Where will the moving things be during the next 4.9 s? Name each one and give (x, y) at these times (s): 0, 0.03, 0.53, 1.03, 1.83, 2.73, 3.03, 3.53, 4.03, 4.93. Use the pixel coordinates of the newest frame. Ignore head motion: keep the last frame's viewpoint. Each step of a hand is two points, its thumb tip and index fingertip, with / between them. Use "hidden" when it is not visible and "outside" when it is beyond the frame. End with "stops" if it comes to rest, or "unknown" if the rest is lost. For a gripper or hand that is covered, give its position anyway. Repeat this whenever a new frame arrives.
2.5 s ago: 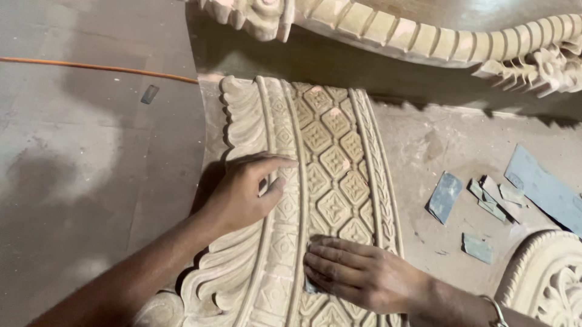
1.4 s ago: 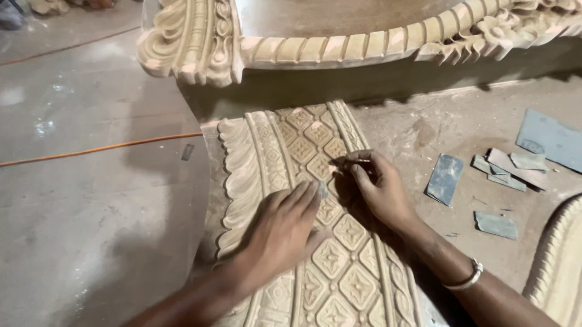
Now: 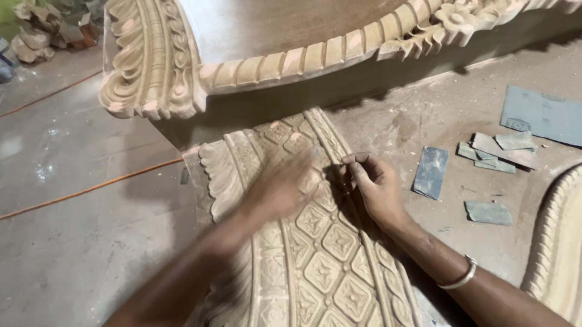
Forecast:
small folded grey-blue sandpaper piece: (315, 153) (309, 143) (318, 150) (326, 157) (314, 136) (286, 117) (283, 121) hidden hidden hidden
left hand: (329, 199)/(316, 155) (326, 179)/(308, 141) (318, 168)/(316, 142) (324, 157)/(321, 137) (329, 150)/(312, 119) (251, 169)/(243, 145) (232, 167)/(230, 145) (228, 163)/(223, 138) (234, 166)/(228, 141) (231, 167)/(229, 148)
right hand: (354, 163)/(346, 161) (354, 164)/(345, 161) (356, 164)/(347, 162) (357, 162)/(347, 161) (351, 165)/(342, 163) (276, 145)/(284, 118) (272, 138)/(277, 116) (259, 138)/(260, 120) (263, 143)/(256, 121) (254, 129)/(254, 125)

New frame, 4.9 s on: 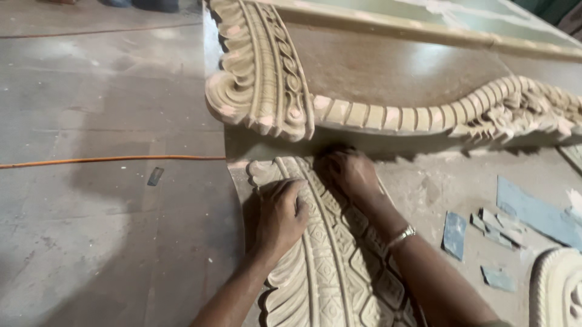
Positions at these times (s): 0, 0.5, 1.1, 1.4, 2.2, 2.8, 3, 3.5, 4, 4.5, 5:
small folded grey-blue sandpaper piece: hidden hidden hidden hidden (344, 190) (371, 267) (374, 258) (380, 240) (385, 225) (382, 192) (354, 194)
left hand: (301, 199)/(302, 180) (303, 199)/(305, 184) (305, 199)/(305, 185) (306, 198)/(307, 184) (301, 201)/(307, 183) (300, 204)/(309, 188) (301, 205)/(310, 188) (319, 216)/(324, 195) (333, 217)/(323, 184) (324, 215)/(322, 189) (320, 209)/(323, 191)
right hand: (316, 166)/(313, 161) (327, 171)/(323, 160) (320, 196)/(315, 182) (347, 230)/(328, 216) (324, 223)/(324, 188) (351, 305)/(351, 257) (324, 211)/(324, 178) (350, 255)/(356, 214) (366, 276)/(376, 233) (341, 217)/(349, 185) (336, 216)/(340, 187)

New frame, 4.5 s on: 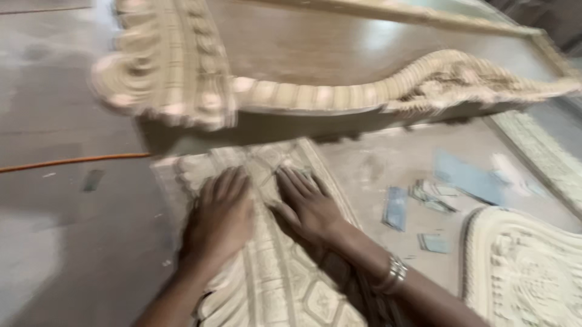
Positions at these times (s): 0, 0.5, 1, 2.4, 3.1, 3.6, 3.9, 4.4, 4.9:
small folded grey-blue sandpaper piece: (303, 172) (280, 177) (283, 160) hidden hidden hidden hidden hidden outside
left hand: (247, 205)/(242, 177) (248, 197)/(251, 178) (239, 211)/(236, 185) (227, 206)/(224, 186) (226, 207)/(224, 190) (227, 205)/(226, 188) (228, 208)/(224, 187) (269, 227)/(256, 187) outside
right hand: (261, 205)/(270, 168) (261, 203)/(266, 171) (259, 186)/(256, 159) (248, 161)/(247, 154) (236, 159)/(237, 154) (249, 163)/(250, 160) (302, 223)/(298, 213) (312, 239)/(305, 232) outside

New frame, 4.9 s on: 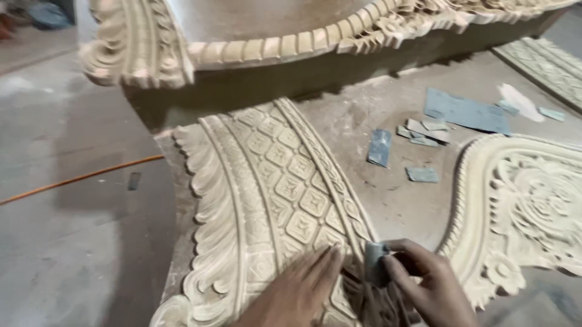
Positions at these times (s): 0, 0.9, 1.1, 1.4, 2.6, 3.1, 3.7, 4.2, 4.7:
small folded grey-blue sandpaper piece: (376, 261) (315, 219) (314, 202) (312, 201) hidden hidden hidden hidden hidden
left hand: (335, 304)/(329, 252) (344, 271)/(327, 210) (346, 276)/(318, 217) (343, 276)/(316, 220) (342, 233)/(329, 186) (307, 164)/(286, 133) (307, 130)/(266, 109) (296, 120)/(261, 97) (350, 176)/(319, 149)
right hand: (389, 268)/(387, 256) (365, 217)/(352, 205) (356, 185)/(345, 171) (340, 173)/(335, 159) (340, 170)/(336, 158) (341, 166)/(336, 157) (340, 164)/(334, 155) (342, 163)/(335, 156) (353, 164)/(345, 154)

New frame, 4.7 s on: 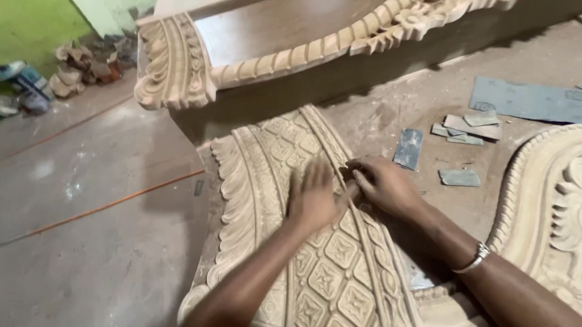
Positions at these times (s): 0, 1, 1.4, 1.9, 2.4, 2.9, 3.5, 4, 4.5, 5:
small folded grey-blue sandpaper piece: hidden (320, 197) (319, 171) (326, 168) (328, 192) (337, 194) hidden hidden (362, 286) (353, 262)
left hand: (352, 187)/(324, 161) (310, 210)/(322, 193) (304, 172)/(318, 165) (325, 168)/(329, 165) (325, 187)/(331, 188) (336, 192)/(341, 188) (326, 178)/(333, 180) (347, 237)/(358, 234) outside/(363, 312) (346, 304)/(354, 300)

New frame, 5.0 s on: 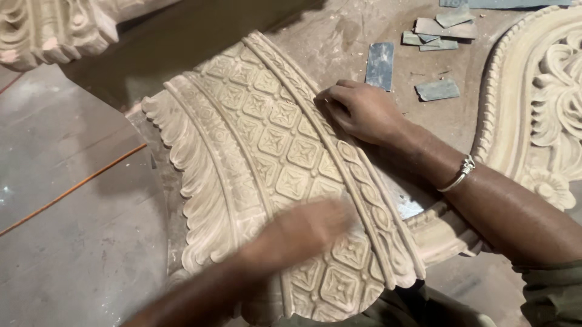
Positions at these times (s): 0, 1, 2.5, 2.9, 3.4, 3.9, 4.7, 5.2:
small folded grey-blue sandpaper piece: (348, 207) hidden (308, 237) (281, 158) (253, 75) (284, 97) (286, 92) (303, 103)
left hand: (347, 252)/(355, 245) (342, 326)/(346, 269) (332, 266)/(297, 218) (263, 85)/(223, 62) (279, 94)/(252, 62) (291, 102)/(274, 77) (275, 100)/(293, 96) (282, 96)/(295, 97)
right hand: (331, 106)/(331, 101) (330, 105)/(324, 95) (320, 123)/(309, 115) (324, 123)/(313, 112) (327, 119)/(318, 115) (335, 112)/(327, 105) (331, 113)/(324, 106) (327, 112)/(318, 103)

